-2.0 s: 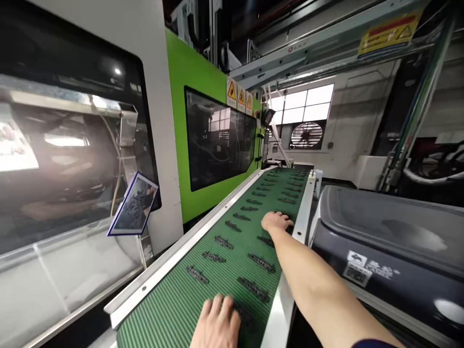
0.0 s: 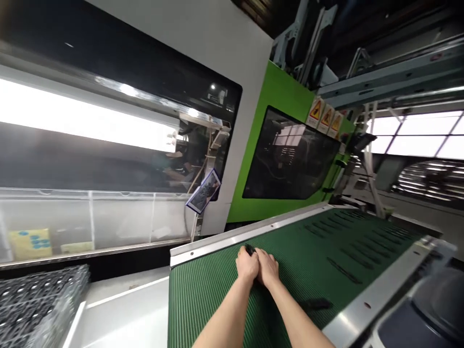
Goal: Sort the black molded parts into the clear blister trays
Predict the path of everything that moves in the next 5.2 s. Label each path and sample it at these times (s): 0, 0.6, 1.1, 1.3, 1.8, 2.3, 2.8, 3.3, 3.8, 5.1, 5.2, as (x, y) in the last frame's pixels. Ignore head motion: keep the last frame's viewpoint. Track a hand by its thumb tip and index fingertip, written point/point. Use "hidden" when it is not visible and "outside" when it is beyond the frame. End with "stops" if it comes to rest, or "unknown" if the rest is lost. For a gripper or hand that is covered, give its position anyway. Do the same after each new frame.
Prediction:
bunch of black molded parts: (250, 251) outside hidden hidden hidden hidden hidden hidden hidden hidden hidden
left hand: (255, 246)/(250, 245) outside unknown
right hand: (255, 254)/(253, 249) outside unknown

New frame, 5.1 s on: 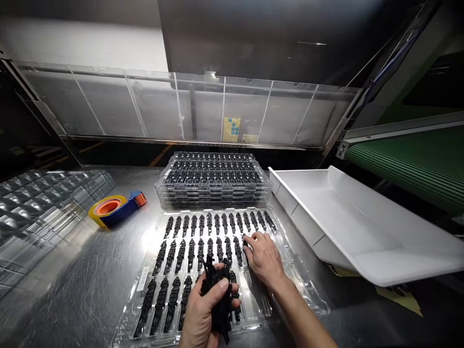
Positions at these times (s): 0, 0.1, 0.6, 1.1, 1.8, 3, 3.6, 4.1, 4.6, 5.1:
bunch of black molded parts: (218, 295) (217, 297) (226, 294) (202, 302) (207, 313) (220, 321) (245, 285) (242, 277) (237, 280) (255, 277)
black molded part: hidden hidden (235, 273) (248, 290) (243, 296) (243, 296) hidden hidden hidden hidden
black molded part: hidden hidden hidden hidden hidden hidden (253, 276) (257, 246) (264, 245) (265, 248)
left hand: (229, 278)/(220, 268) (227, 279)/(219, 269) (238, 279)/(233, 270) (211, 284)/(205, 273) (221, 295)/(216, 287) (230, 302)/(223, 284) (250, 272)/(241, 265) (246, 259)/(237, 255) (241, 265)/(233, 261) (265, 264)/(258, 257)
right hand: (248, 246)/(244, 241) (248, 246)/(243, 241) (239, 271)/(233, 266) (251, 275)/(251, 276) (248, 253)/(240, 244) (255, 280)/(248, 270) (256, 270)/(255, 276) (258, 235)/(261, 237) (261, 231)/(259, 233) (267, 247)/(264, 249)

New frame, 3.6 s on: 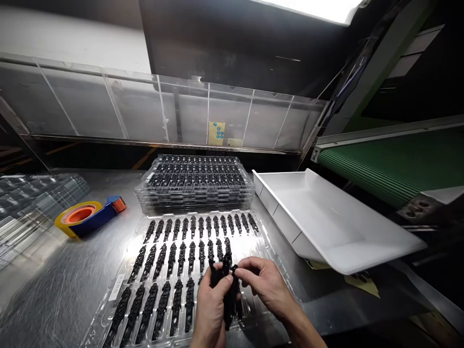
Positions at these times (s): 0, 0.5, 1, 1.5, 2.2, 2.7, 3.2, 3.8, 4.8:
bunch of black molded parts: (226, 285) (224, 278) (219, 282) (237, 276) (237, 281) (256, 290) (242, 288) (243, 292) (236, 282)
black molded part: (235, 276) (240, 246) (247, 245) stops
black molded part: hidden hidden hidden (242, 257) (255, 249) stops
left hand: (231, 272)/(223, 266) (228, 260)/(220, 257) (223, 266)/(216, 263) (246, 263)/(240, 257) (245, 266)/(235, 256) (271, 285)/(265, 270) (251, 282)/(243, 262) (253, 277)/(244, 269) (245, 280)/(241, 277)
right hand: (236, 269)/(236, 276) (240, 235)/(243, 237) (244, 231)/(242, 233) (248, 247)/(245, 249) (251, 234)/(250, 230) (265, 232)/(265, 238) (259, 238)/(258, 238) (259, 248)/(258, 257) (261, 274)/(256, 264)

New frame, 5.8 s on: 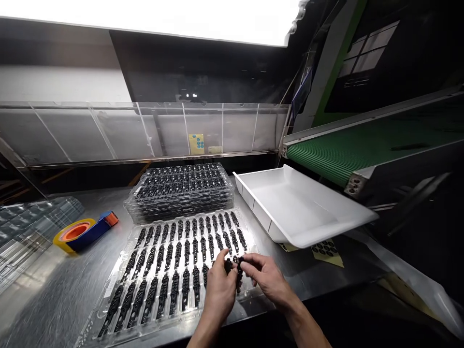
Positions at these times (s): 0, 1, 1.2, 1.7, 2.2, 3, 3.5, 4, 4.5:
left hand: (240, 267)/(232, 250) (254, 265)/(255, 270) (226, 269)/(228, 265) (221, 268)/(218, 256) (221, 273)/(227, 272) (223, 287)/(229, 274) (103, 327)/(104, 312) (96, 323)/(90, 311) (89, 327)/(88, 316)
right hand: (242, 259)/(239, 263) (254, 260)/(254, 265) (250, 254)/(257, 259) (246, 261)/(243, 256) (237, 277)/(231, 278) (241, 269)/(233, 265) (245, 239)/(239, 234) (239, 271)/(240, 255) (233, 274)/(232, 257)

